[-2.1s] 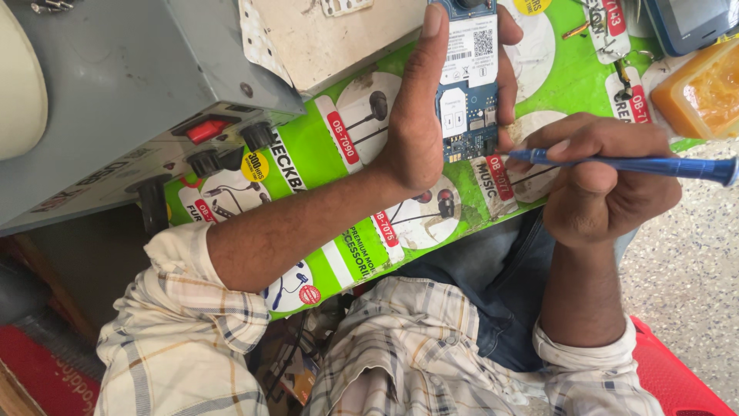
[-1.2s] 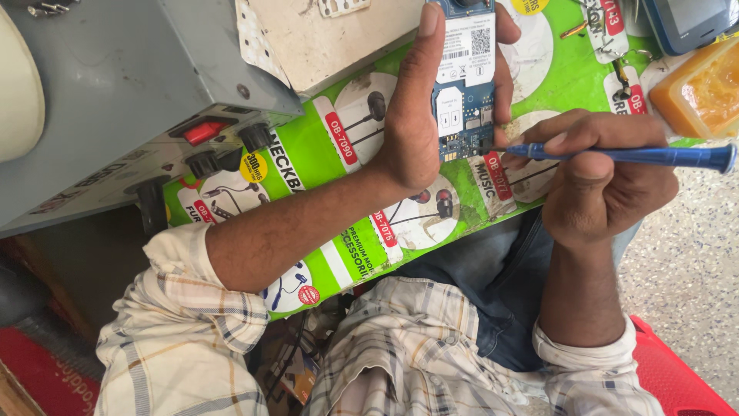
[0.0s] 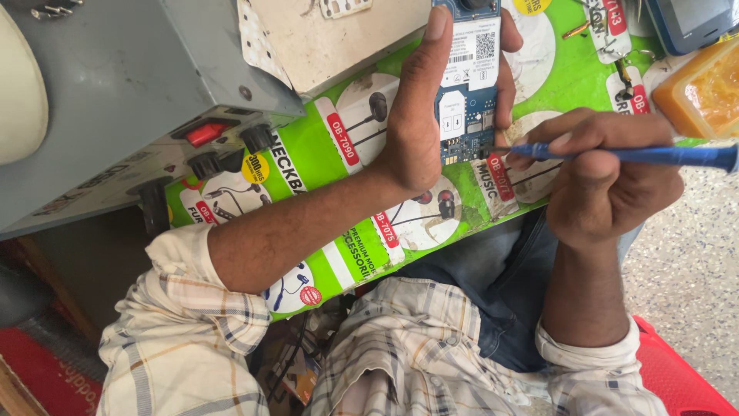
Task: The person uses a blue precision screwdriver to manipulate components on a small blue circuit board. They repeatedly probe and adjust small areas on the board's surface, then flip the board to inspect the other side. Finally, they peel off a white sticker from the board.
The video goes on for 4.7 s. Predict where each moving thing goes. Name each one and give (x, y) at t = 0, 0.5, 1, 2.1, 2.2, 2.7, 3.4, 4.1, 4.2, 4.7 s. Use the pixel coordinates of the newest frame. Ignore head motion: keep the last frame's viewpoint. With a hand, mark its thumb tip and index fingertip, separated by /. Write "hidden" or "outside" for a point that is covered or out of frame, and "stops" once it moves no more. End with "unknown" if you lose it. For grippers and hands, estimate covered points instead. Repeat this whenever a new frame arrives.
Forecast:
right hand: (597, 173)/(584, 139) (595, 174)/(584, 137) (593, 171)/(585, 132) (614, 161)/(591, 131) (609, 162)/(589, 134) (616, 163)/(590, 133) (609, 153)/(583, 133) (607, 144)/(579, 137) (606, 145)/(579, 137) (593, 153)/(573, 143)

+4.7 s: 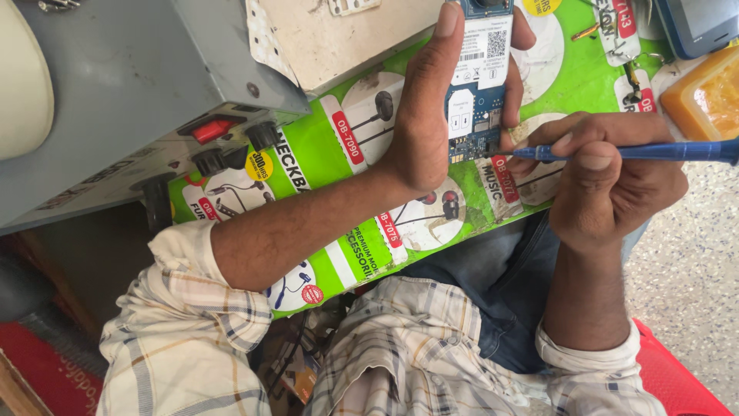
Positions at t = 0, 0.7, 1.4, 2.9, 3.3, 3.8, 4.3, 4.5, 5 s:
small blue circuit board: (479, 74) (479, 75) (471, 69) (463, 72) (477, 73) stops
blue precision screwdriver: (626, 153) (633, 139) (629, 144) (627, 142) (614, 167) (632, 138) stops
left hand: (439, 1)/(517, 55) (439, 5)/(517, 56) (419, 12)/(510, 47) (410, 21)/(501, 50) (435, 32)/(507, 57) (431, 15)/(519, 56) outside/(523, 53) stops
right hand: (604, 155)/(581, 144) (617, 143)/(582, 133) (611, 142)/(585, 135) (615, 144)/(589, 131) (593, 171)/(582, 137) (633, 149)/(602, 133) (622, 151)/(594, 131) (621, 138)/(588, 132) (619, 143)/(586, 130)

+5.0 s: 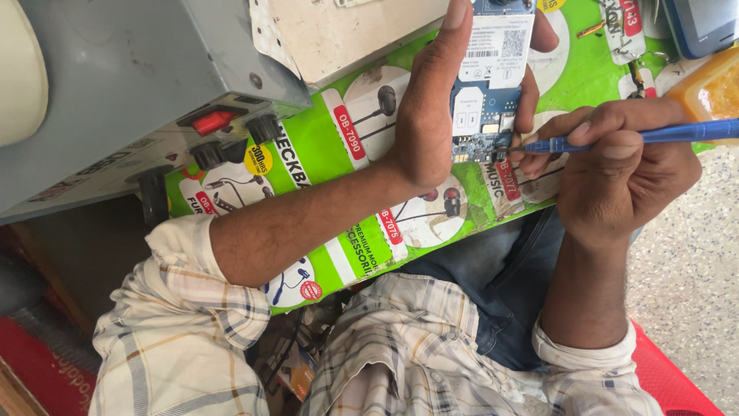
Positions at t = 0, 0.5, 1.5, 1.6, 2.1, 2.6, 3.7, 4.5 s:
small blue circuit board: (492, 72) (492, 71) (486, 71) (484, 69) (486, 74) (481, 71) (476, 74) (474, 75)
blue precision screwdriver: (635, 136) (634, 138) (628, 149) (626, 148) (629, 145) (626, 158) (626, 218) (598, 199)
left hand: outside/(535, 56) outside/(535, 55) (437, 1)/(526, 57) (437, 1)/(523, 55) (442, 4)/(528, 58) (433, 0)/(522, 56) (429, 11)/(516, 47) (426, 13)/(510, 56)
right hand: (625, 145)/(591, 133) (629, 144)/(592, 134) (616, 163)/(592, 141) (614, 164)/(589, 138) (621, 161)/(596, 131) (613, 168)/(595, 140) (607, 223)/(607, 183) (572, 205)/(568, 173)

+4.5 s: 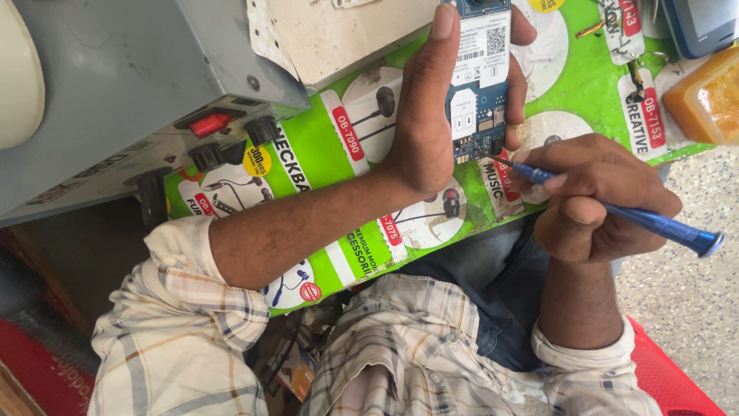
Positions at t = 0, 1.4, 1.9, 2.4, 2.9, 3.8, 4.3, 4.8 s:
small blue circuit board: (480, 72) (481, 72) (483, 70) (510, 82) (476, 64) (476, 73) (480, 74) (476, 68)
blue precision screwdriver: (606, 203) (621, 187) (627, 135) (620, 109) (608, 148) (633, 138) (639, 139) (638, 144)
left hand: (432, 5)/(519, 51) (430, 1)/(523, 51) outside/(529, 49) (465, 16)/(557, 57) outside/(511, 44) (438, 10)/(516, 53) (439, 7)/(522, 52) (436, 16)/(514, 42)
right hand: (580, 209)/(576, 175) (598, 196)/(581, 163) (610, 136)/(583, 138) (624, 101)/(576, 132) (585, 138)/(577, 136) (622, 129)/(593, 132) (626, 131)/(601, 125) (622, 135)/(597, 132)

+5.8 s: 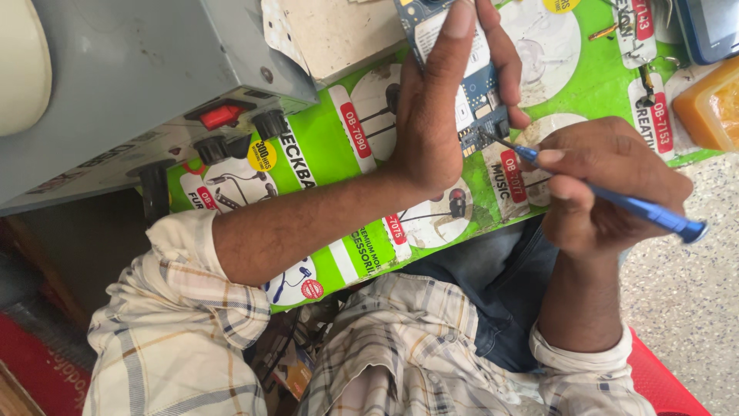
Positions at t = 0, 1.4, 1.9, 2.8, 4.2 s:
small blue circuit board: (462, 64) (453, 49) (460, 62) (455, 64) (484, 72)
blue precision screwdriver: (598, 187) (551, 199) (598, 174) (577, 206) (599, 206)
left hand: (454, 6)/(496, 29) outside/(484, 21) (409, 18)/(491, 35) (448, 44)/(501, 68) (417, 29)/(519, 56)
right hand: (557, 174)/(562, 155) (512, 181)/(528, 168) (580, 165)/(577, 151) (558, 179)/(559, 167) (579, 187)/(565, 169)

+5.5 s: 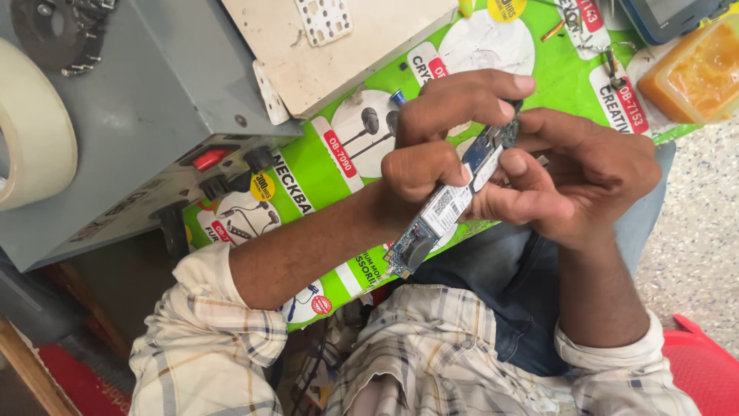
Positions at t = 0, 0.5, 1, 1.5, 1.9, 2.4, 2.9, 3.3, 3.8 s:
small blue circuit board: (455, 194) (462, 194) (460, 182) (427, 104) (502, 41) (508, 34) (550, 92) (553, 109) (553, 109)
left hand: (564, 208)/(458, 162) (560, 228)/(458, 162) (560, 234)/(461, 141) (517, 121)/(466, 69) (528, 124)/(504, 52) (511, 113)/(506, 65) (523, 151)/(540, 94) (533, 161)/(551, 99) (521, 160)/(537, 111)
right hand: (513, 145)/(526, 121) (524, 153)/(543, 121) (525, 146)/(540, 125) (480, 172)/(545, 129) (555, 111)/(560, 117) (561, 115)/(533, 135) (570, 129)/(584, 93) (577, 104)/(568, 141) (536, 119)/(551, 141)

